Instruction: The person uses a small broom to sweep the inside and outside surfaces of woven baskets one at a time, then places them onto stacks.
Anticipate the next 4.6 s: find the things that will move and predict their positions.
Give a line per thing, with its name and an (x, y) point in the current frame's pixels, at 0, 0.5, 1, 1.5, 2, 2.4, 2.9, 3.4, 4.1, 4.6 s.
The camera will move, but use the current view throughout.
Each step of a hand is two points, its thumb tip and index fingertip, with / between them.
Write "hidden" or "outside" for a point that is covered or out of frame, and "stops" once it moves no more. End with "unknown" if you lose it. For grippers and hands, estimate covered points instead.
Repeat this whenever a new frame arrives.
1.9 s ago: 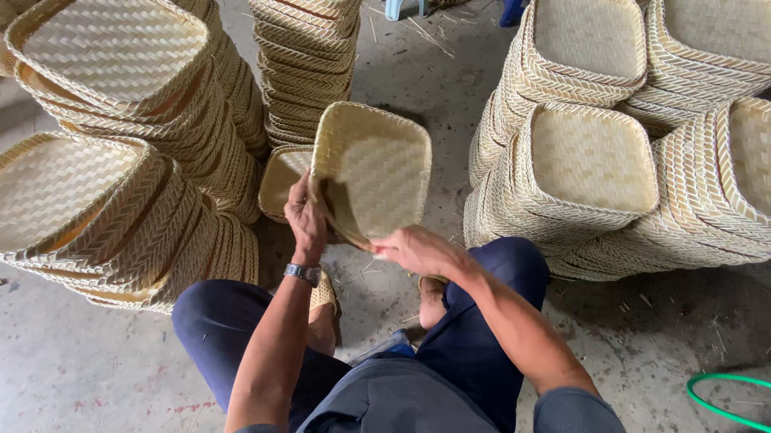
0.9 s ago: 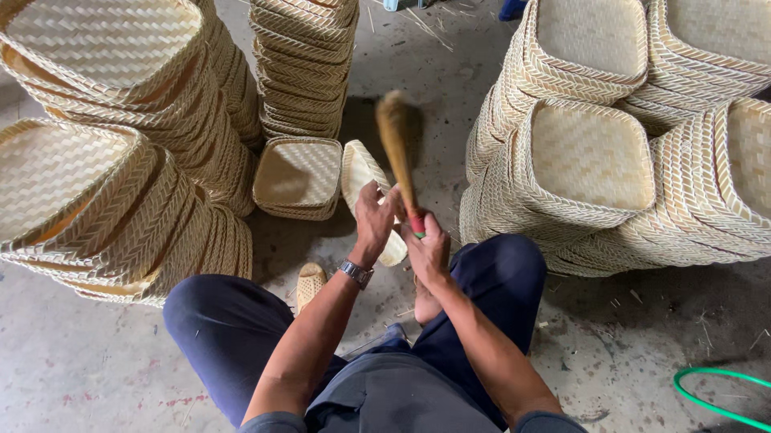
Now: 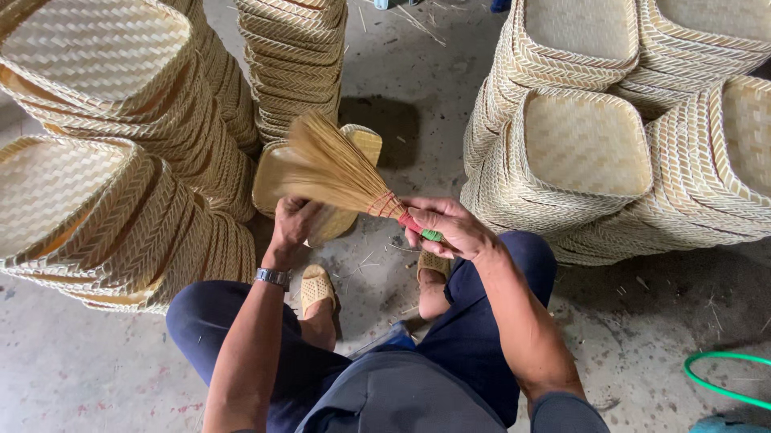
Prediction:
small straw hand broom with red handle: (359, 184) (357, 197) (414, 177) (499, 118) (477, 125) (533, 108) (702, 115) (689, 127) (691, 131) (434, 154)
square woven bamboo basket: (341, 183) (349, 166) (338, 150) (332, 166) (372, 153) (443, 129) (598, 137) (600, 138) (582, 143) (582, 143)
left hand: (323, 206)/(327, 190) (313, 180)/(318, 165) (287, 171)/(292, 153) (307, 176)/(304, 170) (378, 210)/(384, 197) (447, 223)/(457, 202) (514, 151)/(501, 137) (543, 171)/(536, 153) (508, 182)/(497, 145) (139, 182)/(114, 169)
right hand: (423, 214)/(400, 205) (403, 216)/(393, 216) (435, 209)/(426, 203) (436, 191)/(457, 167) (453, 193)/(456, 197) (518, 175)/(530, 185) (659, 186)/(662, 192) (656, 186)/(667, 191) (639, 184)/(654, 197) (457, 200)/(472, 195)

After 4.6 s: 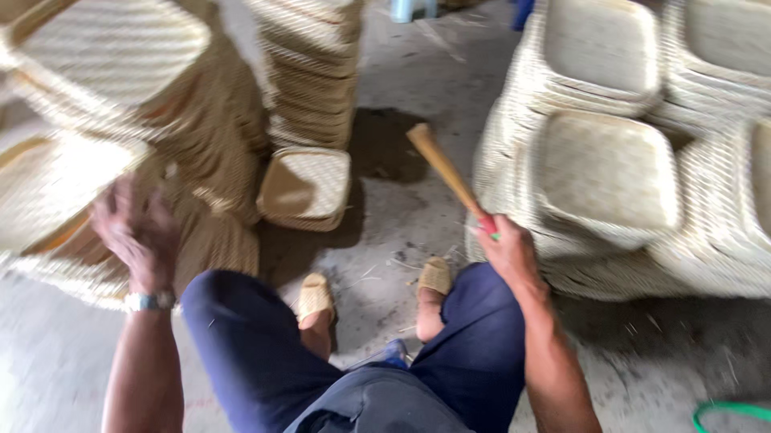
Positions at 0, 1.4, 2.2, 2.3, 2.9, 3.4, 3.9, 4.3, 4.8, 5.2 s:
small straw hand broom with red handle: (453, 180) (443, 164) (411, 226) (450, 183) (469, 173) (439, 154) (360, 265) (474, 160) (460, 165) (510, 176)
square woven bamboo basket: (58, 192) (162, 139) (368, 185) (377, 198) (382, 212) (390, 253) (341, 189) (372, 204) (384, 226) (375, 209)
left hand: (161, 192)/(139, 178) (139, 199)/(136, 184) (321, 202)/(321, 183) (332, 208)/(333, 194) (331, 247)/(337, 239) (332, 222)/(338, 215) (298, 208)/(303, 197) (313, 224)/(323, 230) (395, 278)/(395, 252) (330, 224)/(336, 225)
right hand: (473, 229)/(489, 226) (452, 232)/(460, 207) (436, 241)/(432, 240) (447, 220)/(444, 220) (437, 232)/(451, 224) (446, 225)/(463, 214) (410, 286)/(399, 257) (454, 222)/(462, 212) (440, 223)/(446, 217) (454, 236)/(467, 212)

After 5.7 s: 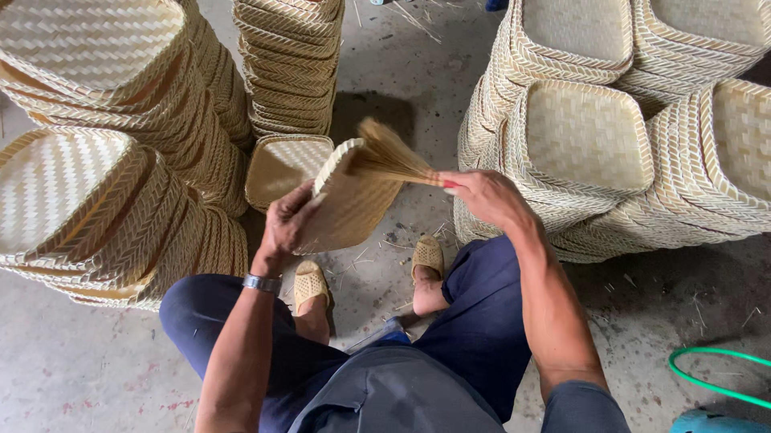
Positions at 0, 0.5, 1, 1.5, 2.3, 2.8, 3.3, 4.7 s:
small straw hand broom with red handle: (404, 165) (337, 216) (440, 109) (470, 135) (614, 134) (739, 141) (723, 186) (636, 214)
square woven bamboo basket: (346, 196) (342, 162) (331, 152) (345, 146) (472, 155) (572, 136) (588, 134) (590, 135)
left hand: (319, 205)/(315, 183) (308, 191)/(309, 174) (278, 169)/(281, 152) (355, 188)/(350, 174) (434, 188)/(404, 150) (503, 152)/(504, 145) (538, 124)/(534, 132) (505, 141)/(488, 149)
right hand: (456, 192)/(449, 190) (399, 241)/(384, 227) (477, 171)/(469, 156) (443, 214)/(444, 217) (562, 190)/(560, 201) (651, 184)/(646, 199) (652, 228)/(644, 239) (589, 253)/(592, 263)

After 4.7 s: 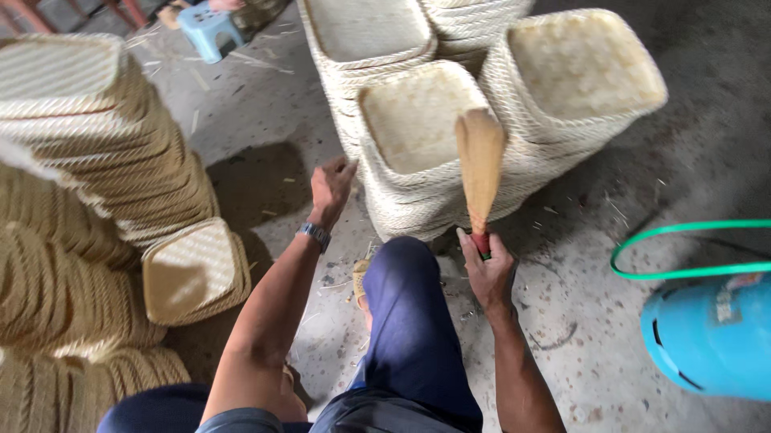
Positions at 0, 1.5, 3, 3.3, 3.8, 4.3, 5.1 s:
small straw hand broom with red handle: (479, 180) (262, 281) (197, 328) (261, 197) (298, 144) (287, 211) (290, 216)
square woven bamboo basket: hidden outside (209, 254) (203, 261) (232, 288) (244, 281) (212, 311)
left hand: (352, 164)/(344, 177) outside (163, 299)/(158, 287) (157, 301)/(151, 285) (154, 309)/(155, 290) (248, 261)/(232, 257) (195, 319)/(190, 298)
right hand: (460, 234)/(470, 240) (296, 287)/(306, 272) (256, 315)/(258, 314) (295, 230)/(303, 230) (312, 226)/(325, 214) (293, 281)/(295, 267) (319, 247)/(317, 235)

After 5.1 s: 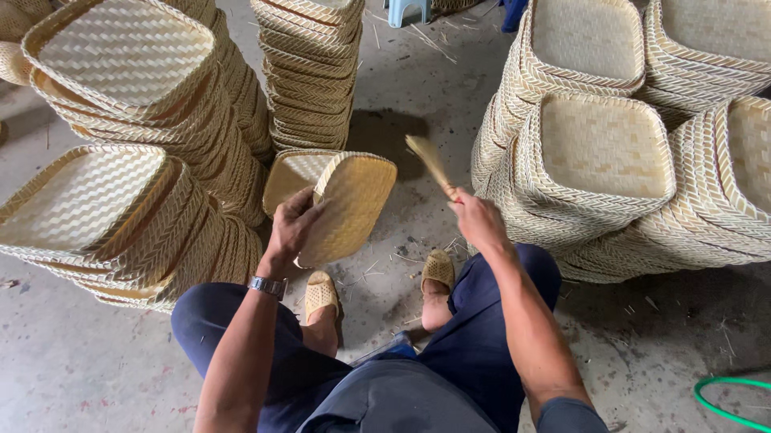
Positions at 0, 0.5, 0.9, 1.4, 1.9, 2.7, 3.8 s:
small straw hand broom with red handle: (435, 168) (455, 152) (418, 189) (397, 164) (522, 117) (716, 117) (691, 121)
square woven bamboo basket: (345, 209) (340, 196) (322, 181) (328, 181) (441, 147) (625, 138) (610, 139)
left hand: (329, 208)/(329, 191) (303, 194)/(301, 174) (276, 182)/(271, 159) (326, 188)/(317, 173) (461, 234)/(482, 208) (553, 137)/(545, 145) (551, 140)/(535, 144)
right hand: (446, 208)/(446, 197) (448, 194)/(443, 188) (448, 215)/(443, 209) (414, 238)/(406, 228) (516, 191)/(530, 202) (697, 180)/(707, 188) (665, 182)/(680, 189)

